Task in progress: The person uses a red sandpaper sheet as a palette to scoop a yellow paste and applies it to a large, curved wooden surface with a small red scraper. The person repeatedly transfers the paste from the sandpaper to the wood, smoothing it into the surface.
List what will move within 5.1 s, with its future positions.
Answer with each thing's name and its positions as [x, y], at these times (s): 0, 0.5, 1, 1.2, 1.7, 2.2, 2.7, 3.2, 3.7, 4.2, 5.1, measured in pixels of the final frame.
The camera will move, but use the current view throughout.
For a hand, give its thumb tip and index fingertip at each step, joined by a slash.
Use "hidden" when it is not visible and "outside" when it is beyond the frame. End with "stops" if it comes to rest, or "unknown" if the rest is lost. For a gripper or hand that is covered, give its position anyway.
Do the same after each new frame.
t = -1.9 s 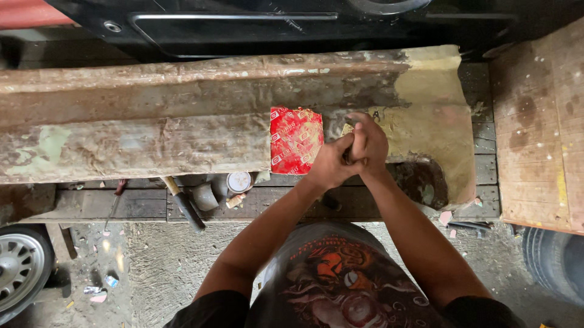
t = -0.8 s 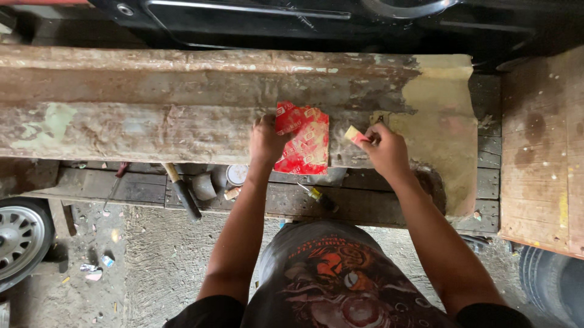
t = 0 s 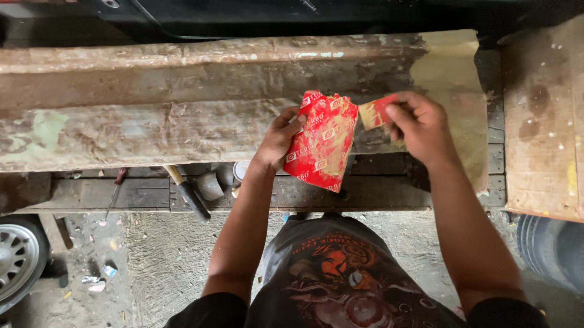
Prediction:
red sandpaper sheet: [321, 140] [332, 141] [335, 134] [334, 132] [337, 133] [334, 135] [332, 136] [330, 136] [326, 129] [312, 128] [319, 127]
small red scraper: [379, 111] [379, 121] [383, 123] [378, 137] [381, 106] [369, 119] [362, 134] [359, 127] [362, 137] [366, 141] [350, 134]
left hand: [303, 116]/[308, 111] [315, 116]/[320, 113] [317, 112]/[322, 109] [313, 111]/[316, 107] [320, 109]/[318, 99] [320, 111]/[319, 101] [314, 117]/[313, 109] [315, 116]/[313, 108] [302, 113]/[300, 108] [286, 119]/[285, 116] [302, 123]/[298, 118]
right hand: [390, 108]/[385, 103] [386, 116]/[381, 113] [393, 121]/[389, 116] [386, 130]/[382, 128] [389, 98]/[392, 90] [373, 111]/[373, 105] [370, 126]/[368, 120] [362, 120]/[362, 112] [371, 133]/[370, 129] [372, 139]/[372, 137] [354, 133]/[354, 133]

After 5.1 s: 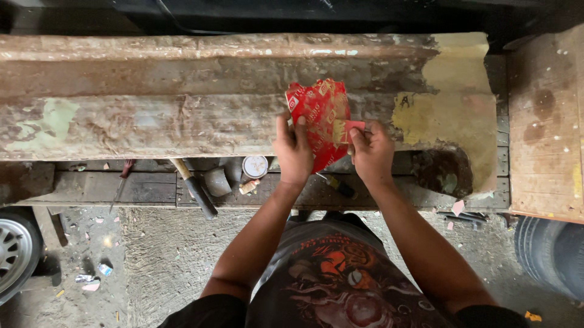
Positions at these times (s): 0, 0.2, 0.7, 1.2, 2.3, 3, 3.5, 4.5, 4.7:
red sandpaper sheet: [318, 123] [327, 127] [324, 115] [310, 116] [304, 120] stops
small red scraper: [349, 131] [350, 134] [439, 107] [392, 96] [382, 100] [383, 136] [392, 122] [392, 135] [387, 121]
left hand: [302, 119]/[298, 113] [308, 122]/[305, 117] [303, 98]/[303, 98] [288, 100]/[287, 99] [281, 107]/[281, 104] [284, 108]/[284, 103] stops
right hand: [354, 130]/[354, 130] [355, 132]/[354, 134] [441, 111]/[447, 104] [405, 97]/[399, 96] [396, 101]/[383, 97] [395, 143]/[382, 134] [398, 129]/[390, 121] [395, 138]/[395, 128] [391, 124]/[396, 121]

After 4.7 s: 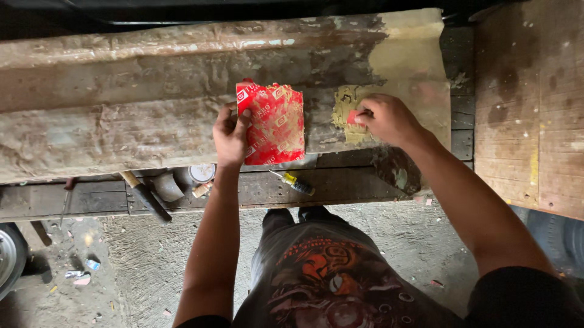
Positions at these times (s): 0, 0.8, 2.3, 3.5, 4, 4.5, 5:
red sandpaper sheet: [271, 124] [269, 123] [271, 122] [271, 125] [275, 123] [291, 109] [308, 105]
small red scraper: [353, 117] [352, 83] [343, 101] [363, 78] [379, 86] [364, 89] [379, 83]
left hand: [247, 112]/[245, 107] [245, 113]/[244, 107] [245, 110]/[244, 105] [245, 113]/[244, 107] [249, 111]/[249, 108] [269, 93]/[265, 95] [288, 90]/[286, 90]
right hand: [357, 120]/[362, 116] [355, 76]/[361, 79] [351, 104]/[352, 103] [367, 75]/[372, 73] [378, 80]/[385, 79] [366, 90]/[370, 91] [379, 80]/[381, 81]

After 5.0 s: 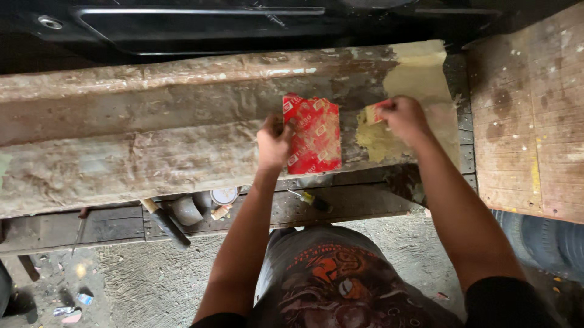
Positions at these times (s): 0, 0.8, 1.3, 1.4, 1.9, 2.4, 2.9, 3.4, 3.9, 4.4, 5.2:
red sandpaper sheet: [312, 135] [326, 127] [304, 140] [298, 141] [289, 149] stops
small red scraper: [378, 112] [398, 103] [367, 124] [360, 128] [351, 143] [363, 132] [353, 141] [362, 127] [359, 131] [359, 126] [358, 115]
left hand: [293, 122]/[291, 122] [308, 114]/[305, 114] [283, 127]/[281, 125] [278, 129]/[275, 127] [265, 133]/[263, 134] [266, 133]/[263, 133] stops
right hand: [378, 110]/[380, 111] [399, 101]/[399, 98] [378, 133]/[365, 122] [372, 136]/[360, 127] [360, 147]/[351, 140] [363, 136]/[361, 131] [355, 143]/[349, 140] [367, 124]/[367, 126] [360, 127]/[361, 128] [363, 121]/[364, 123] [366, 121]/[369, 117]

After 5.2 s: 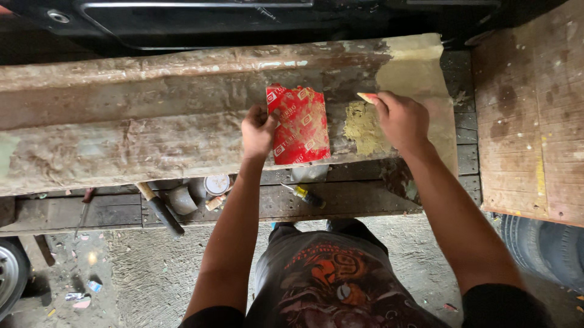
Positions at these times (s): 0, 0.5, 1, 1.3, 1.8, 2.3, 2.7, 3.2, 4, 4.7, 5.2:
red sandpaper sheet: [297, 125] [300, 124] [303, 124] [306, 132] [312, 143] [358, 129] stops
small red scraper: [368, 97] [358, 119] [387, 125] [390, 129] [368, 139] [334, 167] [271, 183] [274, 188] [302, 178] [307, 188] [308, 189]
small paste can: [217, 187] [217, 187] [217, 187] [217, 187] [217, 187] [217, 187] [217, 187] [257, 195] [283, 189] [286, 197] [287, 196]
round white can lid: [217, 183] [217, 183] [217, 183] [217, 183] [217, 183] [217, 183] [217, 183] [256, 191] [281, 185] [259, 196] [260, 182]
left hand: [276, 111]/[274, 111] [279, 110]/[277, 111] [282, 110]/[279, 110] [283, 115]/[281, 112] [279, 126]/[274, 123] [252, 161]/[250, 153] [214, 198]/[203, 185] [275, 199]/[251, 177] [292, 201]/[274, 174] [272, 209]/[247, 187] [292, 213]/[280, 185]
right hand: [376, 102]/[378, 99] [372, 129]/[361, 118] [393, 132]/[392, 125] [402, 131]/[400, 128] [377, 145]/[376, 141] [344, 172]/[342, 167] [279, 185]/[277, 184] [277, 188]/[277, 179] [309, 183]/[307, 182] [315, 190]/[309, 189] [315, 192]/[309, 190]

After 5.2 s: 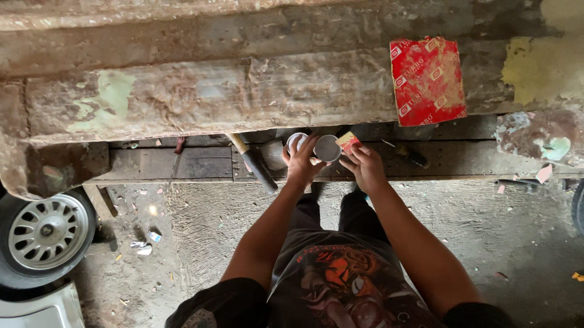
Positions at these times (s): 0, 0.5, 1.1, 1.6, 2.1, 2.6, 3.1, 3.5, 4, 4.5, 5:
red sandpaper sheet: [427, 81] [427, 81] [427, 81] [427, 81] [427, 81] [427, 81] [427, 81] [427, 81] [427, 81] [328, 63] [331, 42]
small red scraper: [349, 142] [363, 147] [358, 147] [358, 147] [356, 150] [380, 138] [386, 127] [387, 121] [393, 123] [406, 60] [390, 65]
small paste can: [327, 149] [339, 152] [354, 146] [353, 145] [353, 147] [340, 142] [303, 136] [284, 136] [257, 141] stops
left hand: [329, 166]/[319, 137] [337, 171]/[333, 136] [345, 169]/[348, 132] [346, 167]/[348, 131] [346, 169]/[348, 134] [344, 159]/[330, 128] [311, 146]/[294, 122] [297, 141]/[285, 124] [300, 115]/[289, 105] [300, 95]/[305, 80] [304, 85]/[306, 70]
right hand: [356, 146]/[349, 143] [370, 150]/[371, 144] [356, 153]/[363, 148] [359, 152]/[364, 147] [362, 153]/[364, 145] [391, 143]/[390, 143] [395, 134]/[395, 133] [396, 127]/[395, 126] [401, 131]/[401, 128] [412, 65]/[415, 58] [402, 72]/[398, 65]

